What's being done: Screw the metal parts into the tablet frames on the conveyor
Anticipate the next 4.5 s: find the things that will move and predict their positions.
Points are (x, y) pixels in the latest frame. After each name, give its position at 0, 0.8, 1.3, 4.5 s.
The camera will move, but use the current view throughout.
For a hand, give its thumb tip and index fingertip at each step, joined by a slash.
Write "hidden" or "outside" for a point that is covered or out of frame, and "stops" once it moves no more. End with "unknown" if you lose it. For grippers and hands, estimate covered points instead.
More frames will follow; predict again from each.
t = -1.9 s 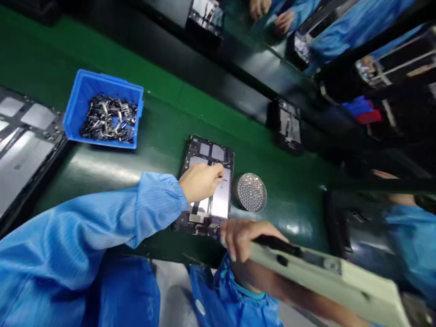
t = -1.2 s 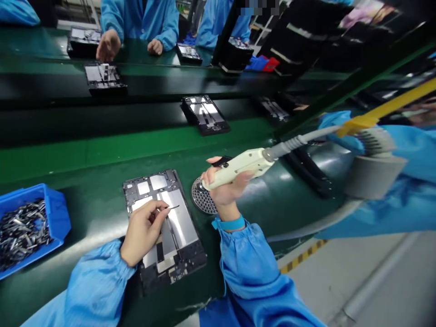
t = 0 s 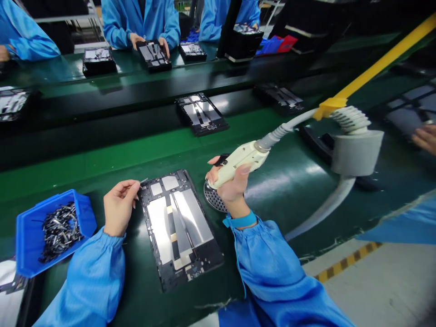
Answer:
cream electric screwdriver: (240, 163) (223, 175) (125, 160) (271, 190)
left hand: (141, 183)/(137, 183) (143, 186)/(145, 187) (143, 187)/(146, 189) unknown
right hand: (249, 163)/(212, 163) (251, 186)/(187, 163) (120, 160)/(111, 166) (287, 195)/(237, 189)

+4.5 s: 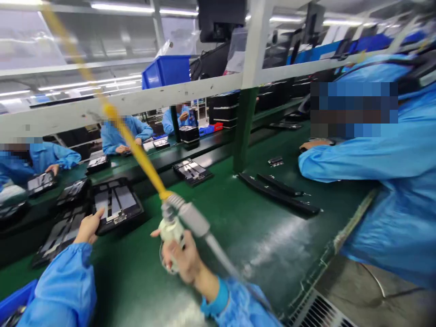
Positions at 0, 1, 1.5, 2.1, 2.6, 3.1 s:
cream electric screwdriver: (172, 236) (190, 219) (186, 219) (177, 240) outside outside
right hand: (167, 237)/(156, 241) (187, 220)/(176, 220) (183, 219)/(174, 223) (179, 243)/(159, 240) outside outside

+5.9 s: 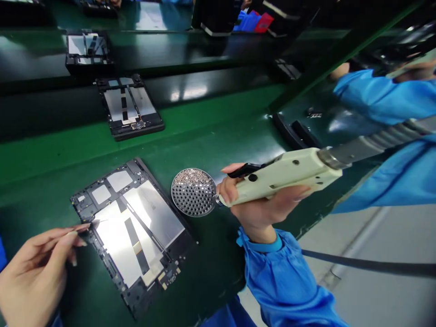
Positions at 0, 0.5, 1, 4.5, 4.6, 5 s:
cream electric screwdriver: (279, 177) (267, 197) hidden (222, 114) (223, 112) (224, 102)
black tablet frame with silver panels: (129, 107) (129, 107) (129, 107) hidden (43, 166) (82, 210)
right hand: (317, 189)/(227, 172) (276, 196)/(230, 176) unknown

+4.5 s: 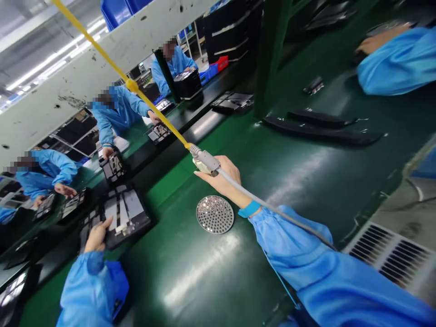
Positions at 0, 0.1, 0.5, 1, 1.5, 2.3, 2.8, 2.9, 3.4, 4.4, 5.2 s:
cream electric screwdriver: (204, 164) (204, 163) (201, 158) (195, 162) (202, 167) (205, 168) (205, 168) (206, 167) (205, 168) (222, 161) (222, 161)
black tablet frame with silver panels: hidden (133, 229) (154, 250) (155, 258) stops
round perforated metal screw tray: (215, 214) (215, 214) (215, 214) (226, 241) (220, 246) (218, 243) (219, 243) (217, 242) (219, 243) (222, 265) (217, 221)
right hand: (196, 171)/(209, 163) (196, 170)/(209, 162) (204, 169)/(216, 160) (200, 173)/(203, 166) (201, 176)/(204, 170) (204, 178)/(208, 173) (206, 178)/(208, 173) (206, 178)/(209, 173) (205, 178)/(209, 173) (212, 175)/(221, 168) (212, 175)/(222, 167)

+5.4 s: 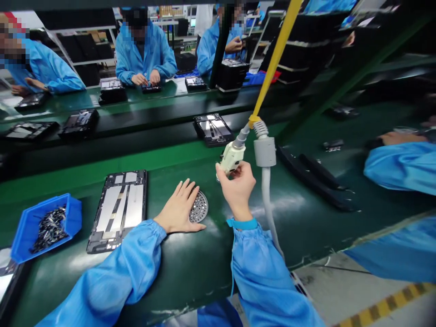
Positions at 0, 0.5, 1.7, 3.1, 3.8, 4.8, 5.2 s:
cream electric screwdriver: (232, 158) (246, 161) (246, 160) hidden (242, 161) (246, 163) (248, 164)
round perforated metal screw tray: (194, 205) (194, 198) (189, 211) (189, 212) (191, 227) (196, 222) (197, 217)
left hand: (204, 227)/(199, 188) (198, 216)/(200, 183) (208, 230)/(193, 200) (205, 229)/(195, 199) (198, 241)/(199, 204) (204, 238)/(189, 198) (203, 235)/(203, 196)
right hand: (217, 164)/(228, 164) (224, 163)/(233, 161) (227, 163)/(234, 161) unknown

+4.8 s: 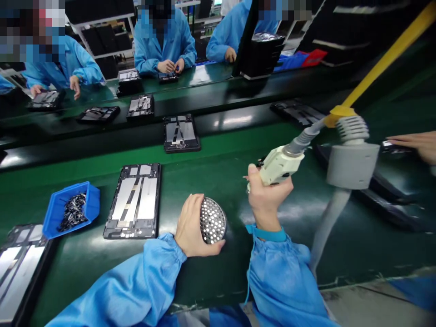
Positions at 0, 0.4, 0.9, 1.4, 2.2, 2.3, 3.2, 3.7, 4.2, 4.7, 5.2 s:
cream electric screwdriver: (274, 163) (277, 164) (276, 162) (273, 162) (271, 161) (270, 160) (295, 165) (243, 192) (229, 191) (223, 189) (220, 190)
black tablet frame with silver panels: (135, 201) (135, 201) (135, 201) (135, 201) (135, 201) (135, 201) (135, 201) (135, 201) (148, 202) (156, 203) (157, 204)
round perforated metal screw tray: (208, 221) (210, 216) (204, 211) (205, 210) (209, 212) stops
left hand: (216, 239)/(203, 196) (215, 235)/(218, 194) (228, 253)/(223, 214) (226, 255)/(225, 223) (208, 238)/(217, 200) (215, 253)/(216, 215) (171, 229)/(170, 203) (205, 234)/(201, 189) (132, 206)/(127, 197) (138, 214)/(134, 202) (140, 216)/(137, 203)

